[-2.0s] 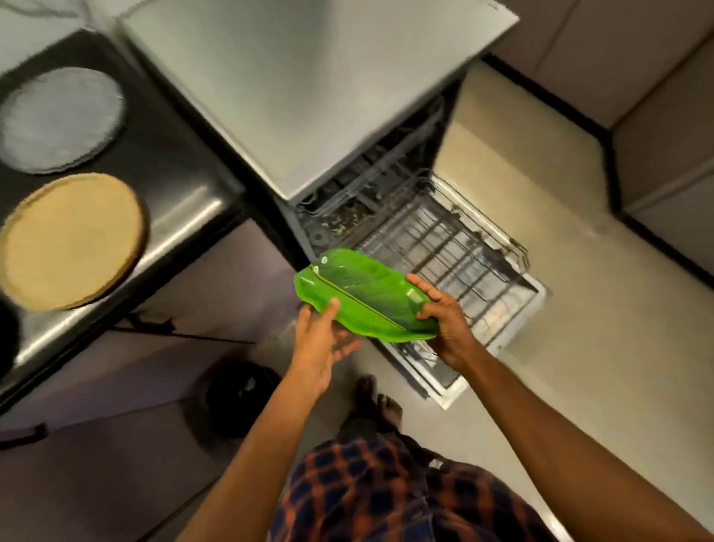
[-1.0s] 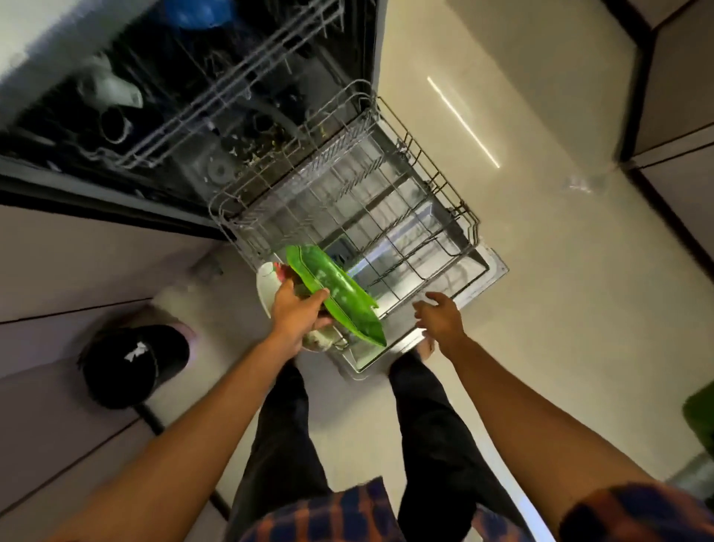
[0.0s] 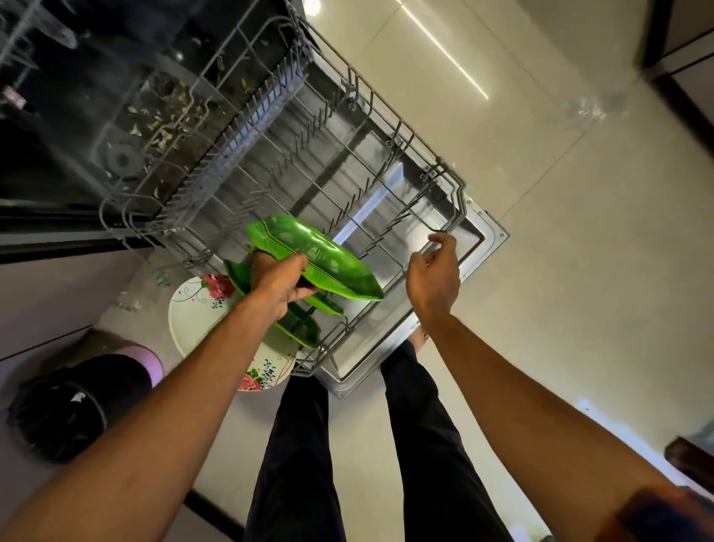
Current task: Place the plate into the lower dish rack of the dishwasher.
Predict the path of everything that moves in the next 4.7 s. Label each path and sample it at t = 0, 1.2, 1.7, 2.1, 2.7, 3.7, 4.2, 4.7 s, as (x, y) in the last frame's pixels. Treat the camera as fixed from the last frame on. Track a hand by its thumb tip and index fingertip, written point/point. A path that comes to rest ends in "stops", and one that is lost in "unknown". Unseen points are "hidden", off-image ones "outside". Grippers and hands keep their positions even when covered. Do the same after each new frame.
green leaf-shaped plate: (316, 258) (393, 162) (389, 177) (398, 179) (398, 172) stops
left hand: (304, 270)/(294, 256) (413, 155)/(432, 142) (410, 180)/(430, 173) (394, 171)/(407, 154) (205, 385)/(209, 375) outside outside outside
right hand: (421, 257)/(430, 239) (432, 236)/(452, 220) (435, 236)/(454, 219) (433, 236)/(455, 219) (393, 297)/(395, 301) outside outside outside

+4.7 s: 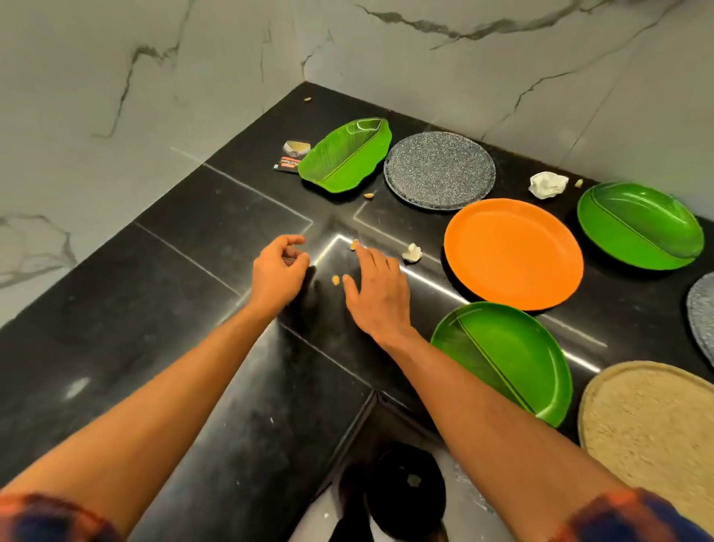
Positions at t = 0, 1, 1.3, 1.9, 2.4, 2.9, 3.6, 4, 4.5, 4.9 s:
green leaf-shaped plate: (345, 154) (328, 145) (291, 181) outside outside outside outside outside outside outside
left hand: (302, 257)/(305, 243) (309, 175)/(307, 173) (257, 219)/(255, 216) (416, 477)/(420, 466) outside outside outside outside outside outside
right hand: (347, 278)/(361, 247) (354, 260)/(365, 249) (371, 247)/(368, 250) (614, 519)/(610, 474) outside outside outside outside outside outside

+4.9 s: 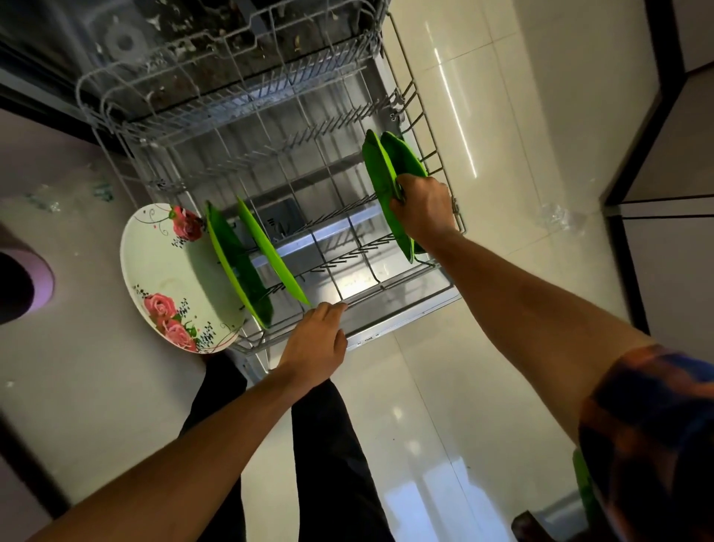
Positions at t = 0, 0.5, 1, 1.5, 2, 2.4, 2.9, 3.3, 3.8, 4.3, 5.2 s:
green leaf-shaped plate: (387, 196) (390, 203) (393, 199) (402, 189) (380, 197) (380, 209) stops
left hand: (339, 331)/(344, 304) (335, 316)/(344, 304) (333, 313)/(344, 303) (334, 314)/(344, 305) (334, 313)/(344, 305) (333, 313)/(343, 305) (309, 322)/(317, 316) (136, 356)/(174, 338) unknown
right hand: (394, 194)/(399, 195) (401, 216)/(410, 199) (408, 202)/(414, 190) (428, 192)/(429, 177) (393, 200)/(396, 192) (395, 223)/(401, 201) (414, 235)/(410, 229) (312, 334)/(314, 321) outside unknown

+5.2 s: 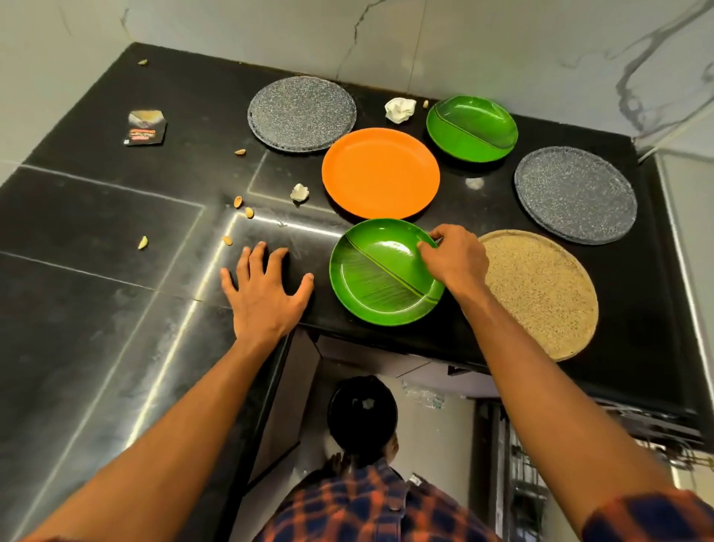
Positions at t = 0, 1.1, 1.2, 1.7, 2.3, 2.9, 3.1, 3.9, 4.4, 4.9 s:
round green plate: (386, 272) outside outside outside outside outside outside outside outside outside
left hand: (308, 277)/(285, 255) (426, 437)/(428, 434) (449, 481)/(452, 479) outside outside outside outside outside outside outside
right hand: (423, 242)/(428, 240) outside outside outside outside outside outside outside outside outside

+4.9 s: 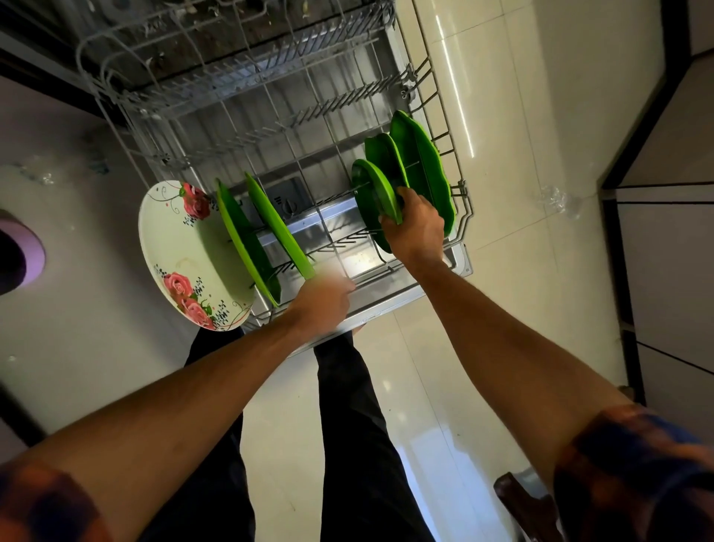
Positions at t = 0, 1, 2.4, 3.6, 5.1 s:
left hand: (338, 298)/(340, 305) (43, 333)/(57, 304) unknown
right hand: (382, 216)/(399, 193) (321, 303)/(321, 300) unknown

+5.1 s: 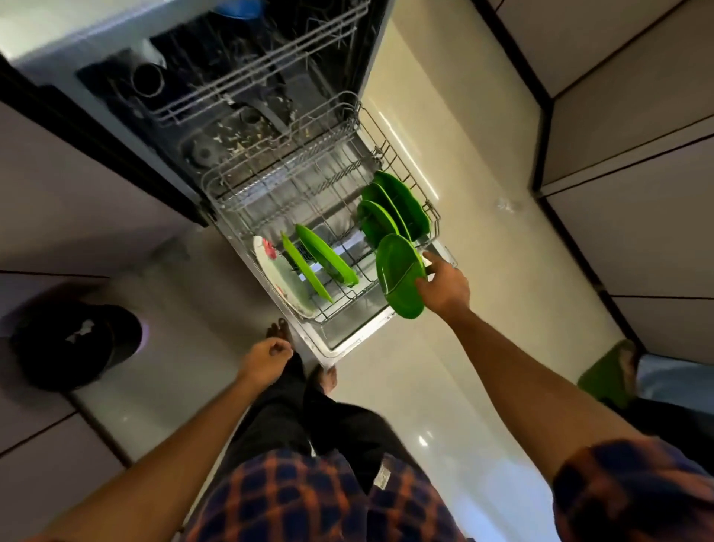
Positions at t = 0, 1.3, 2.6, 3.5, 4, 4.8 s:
round green plate: (400, 275) (377, 217) (362, 235) (365, 242) (365, 242) hidden
left hand: (289, 357)/(291, 356) (354, 317)/(350, 304) (353, 318)/(349, 299) (323, 311)/(328, 305) (91, 353)/(97, 348) outside
right hand: (417, 278)/(422, 255) (391, 218)/(389, 199) (377, 244)/(375, 230) (389, 246)/(385, 248) (220, 296)/(220, 296) outside

